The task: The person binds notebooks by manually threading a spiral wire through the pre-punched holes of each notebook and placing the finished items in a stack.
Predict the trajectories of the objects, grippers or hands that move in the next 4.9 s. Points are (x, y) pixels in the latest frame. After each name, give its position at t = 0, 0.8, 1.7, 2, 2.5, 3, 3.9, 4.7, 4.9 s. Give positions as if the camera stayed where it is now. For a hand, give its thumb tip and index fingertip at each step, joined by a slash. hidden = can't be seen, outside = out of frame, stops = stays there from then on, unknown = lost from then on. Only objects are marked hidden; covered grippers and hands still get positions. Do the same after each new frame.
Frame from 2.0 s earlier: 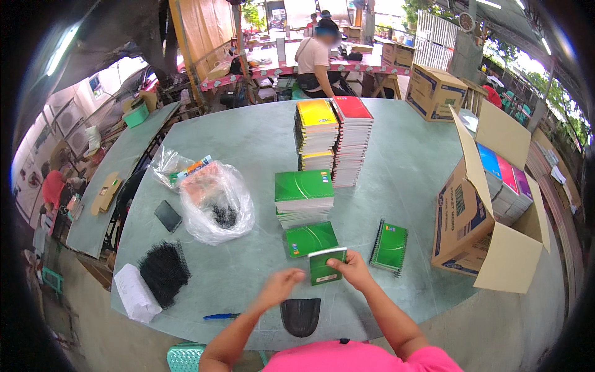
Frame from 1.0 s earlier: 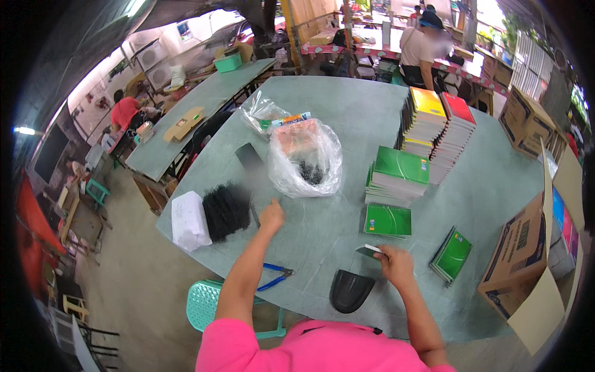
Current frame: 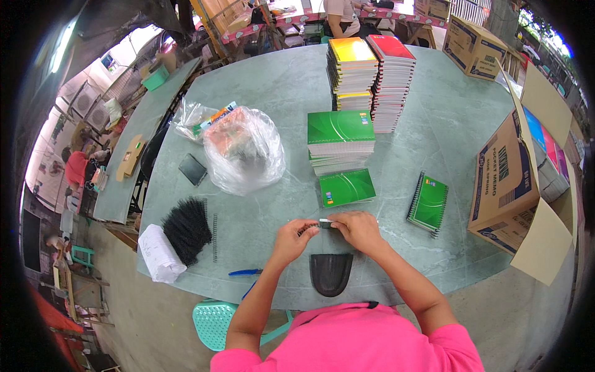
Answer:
black rubber pad: (330, 273) (330, 273) (314, 215) (312, 210) (326, 220) (332, 260) (332, 260) (331, 273) (321, 227)
green notebook: (343, 223) (348, 220) (350, 218) (347, 220) (352, 224) (342, 229) (335, 238) (341, 217) (351, 222)
black spiral coil: (309, 227) (305, 226) (325, 217) (331, 214) (347, 218) (338, 223) hidden (314, 207) (336, 216)
left hand: (314, 230)/(312, 224) (313, 230)/(306, 225) (309, 224)/(308, 206) (313, 227)/(316, 209) (324, 232)/(321, 214) (334, 231)/(334, 222) (331, 247)/(325, 237) (332, 257)/(327, 236) (317, 225)/(320, 214)
right hand: (332, 226)/(331, 220) (323, 227)/(325, 219) (354, 221)/(351, 213) (354, 222)/(351, 214) (356, 227)/(354, 220) (348, 228)/(345, 221) (331, 233)/(334, 226) (356, 220)/(354, 211) (360, 222)/(355, 214)

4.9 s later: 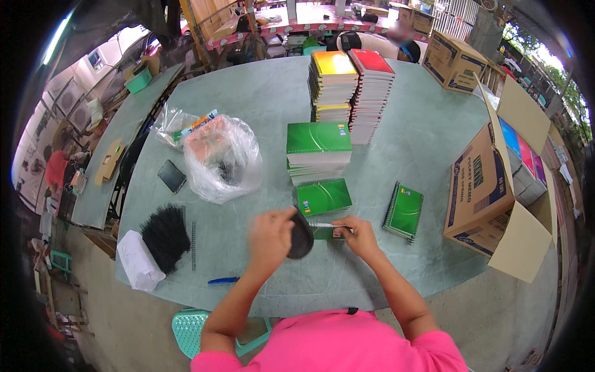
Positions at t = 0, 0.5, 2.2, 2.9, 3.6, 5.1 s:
black rubber pad: (298, 234) (306, 228) (314, 282) stops
green notebook: (328, 231) (329, 235) (318, 238) (410, 208) (406, 207) (404, 210)
green notebook: (323, 197) (323, 197) (323, 197) (323, 197) (325, 194) (329, 231)
black spiral coil: (313, 224) (322, 229) (311, 231) (406, 200) (392, 204) (390, 204)
black spiral coil: (193, 246) (193, 246) (193, 246) (193, 246) (193, 246) (290, 241)
left hand: (295, 233)/(297, 222) (308, 232)/(310, 222) (337, 245)/(337, 233) (328, 226)/(328, 214) (310, 218)/(312, 205) (297, 241)/(293, 238)
right hand: (337, 230)/(332, 223) (337, 236)/(332, 230) (334, 245)/(330, 242) (403, 220)/(403, 206) (391, 231)/(391, 219) (312, 234)/(311, 228)

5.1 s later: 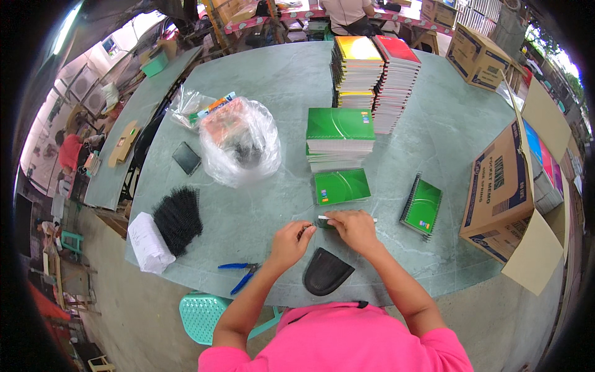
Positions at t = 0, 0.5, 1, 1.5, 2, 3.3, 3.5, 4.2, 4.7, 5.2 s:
black rubber pad: (326, 272) (326, 272) (326, 272) (327, 276) (309, 209) (337, 239) (331, 268) stops
green notebook: (346, 221) (346, 223) (345, 221) (341, 219) (338, 218) (334, 223) (333, 221) (337, 224) (335, 224) (376, 221)
black spiral coil: (305, 230) (306, 221) (304, 224) (293, 220) (323, 213) (326, 213) (326, 213) (328, 216) (327, 217) (382, 207)
left hand: (312, 230)/(308, 227) (312, 226)/(308, 221) (307, 228)/(304, 222) (328, 260)/(322, 248) (307, 223)/(313, 208) (333, 231)/(334, 216) (332, 259)/(332, 245) (354, 230)/(353, 221) (357, 235)/(362, 227) (360, 217)/(359, 202)
right hand: (329, 224)/(328, 217) (329, 226)/(327, 221) (322, 226)/(323, 216) (333, 221)/(335, 210) (349, 219)/(347, 213) (345, 229)/(342, 221) (344, 228)/(341, 220) (346, 229)/(342, 226) (348, 232)/(345, 231) (391, 218)/(387, 214)

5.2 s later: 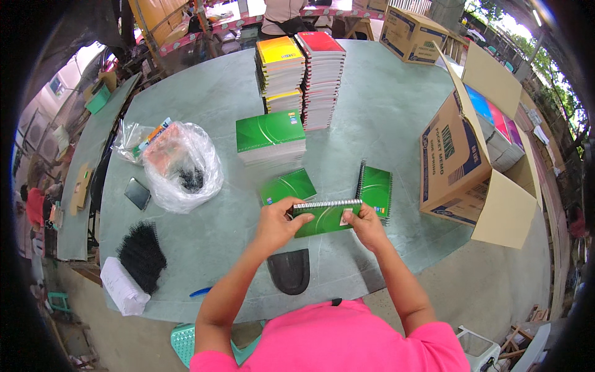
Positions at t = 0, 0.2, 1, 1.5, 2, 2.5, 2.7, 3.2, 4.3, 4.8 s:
black rubber pad: (289, 271) (289, 271) (289, 271) (289, 271) (289, 271) (289, 271) (289, 271) (289, 271) (289, 271) (263, 240)
green notebook: (325, 218) (336, 206) (378, 190) stops
green notebook: (287, 188) (287, 188) (292, 189) (320, 209) (313, 225) (300, 225) (296, 222) (293, 225) (296, 222) (293, 216)
black spiral coil: (327, 203) (349, 210) (362, 187) stops
black spiral coil: hidden hidden hidden hidden hidden (183, 223) (258, 231) (272, 227) hidden (247, 214)
left hand: (308, 218)/(304, 202) (331, 232)/(334, 220) (282, 210)/(280, 194) (289, 228)/(286, 222) (175, 228)/(169, 227) (183, 220)/(181, 223) (254, 233)/(252, 231) (270, 231)/(266, 226) (282, 238)/(276, 229) (258, 237)/(255, 221)
right hand: (342, 210)/(337, 207) (352, 204)/(345, 203) (389, 194)/(400, 179) (332, 205)/(329, 201) (320, 221)/(316, 218) (308, 223)/(307, 219) (292, 225)/(291, 220) (288, 227)/(283, 224) (277, 226)/(274, 217) (304, 221)/(300, 213)

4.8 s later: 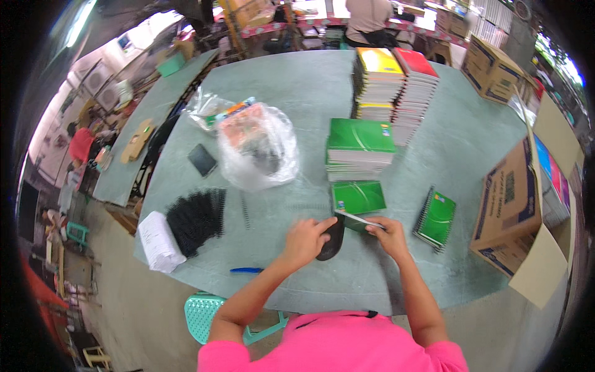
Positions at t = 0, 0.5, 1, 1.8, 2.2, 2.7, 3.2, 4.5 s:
black rubber pad: (330, 238) (340, 231) (351, 221) (344, 273) stops
green notebook: (361, 223) (362, 232) (363, 237) (359, 238) (355, 237) (355, 240) (440, 217) (437, 220)
green notebook: (359, 196) (359, 196) (359, 196) (359, 196) (359, 196) (359, 196) (359, 196) (358, 232)
black spiral coil: (316, 208) (353, 225) (363, 230) (350, 232) (347, 231) (344, 234) (426, 213) (425, 211)
black spiral coil: (244, 210) (244, 210) (244, 210) (244, 210) (244, 210) (244, 210) (244, 210) (244, 198)
left hand: (323, 233)/(325, 218) (333, 234)/(338, 219) (348, 235)/(356, 221) (363, 238)/(363, 230) (366, 244)/(370, 233) (374, 247)/(379, 240) (356, 220)/(353, 205) (249, 203)/(242, 200)
right hand: (367, 230)/(366, 222) (365, 234)/(363, 226) (364, 242)/(362, 231) (362, 243)/(358, 236) (361, 245)/(357, 240) (366, 247)/(361, 245) (423, 239)/(432, 221) (359, 234)/(363, 232)

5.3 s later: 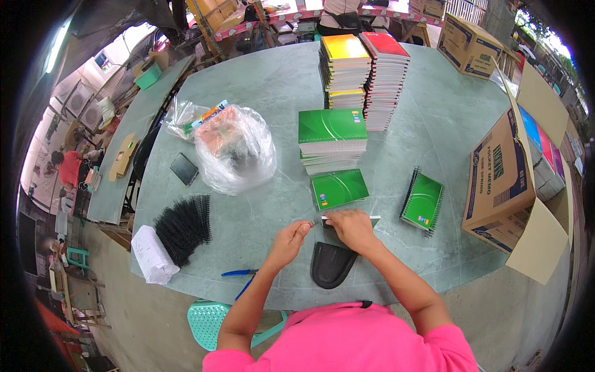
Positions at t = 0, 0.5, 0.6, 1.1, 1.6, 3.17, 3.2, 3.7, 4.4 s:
black rubber pad: (332, 265) (332, 265) (332, 265) (332, 265) (332, 265) (317, 233) (314, 223) (329, 239) (336, 219)
green notebook: (351, 221) (355, 224) (356, 223) (355, 223) (348, 223) (339, 223) (339, 222) (340, 220) (344, 227)
black spiral coil: (308, 225) (319, 226) (320, 223) (322, 222) (309, 225) (334, 219) (334, 217) (319, 206) (356, 223)
left hand: (308, 229)/(309, 218) (322, 229)/(320, 224) (324, 228)/(321, 223) (325, 224)/(319, 227) (309, 225)/(304, 222) (309, 231)/(313, 212) (307, 226)/(309, 206) (322, 232)/(329, 213) (330, 226)/(334, 208)
right hand: (328, 224)/(328, 217) (330, 226)/(334, 223) (330, 226)/(334, 221) (332, 224)/(332, 218) (325, 228)/(324, 220) (350, 225)/(347, 216) (350, 225)/(347, 217) (352, 226)/(351, 216) (349, 233)/(345, 224)

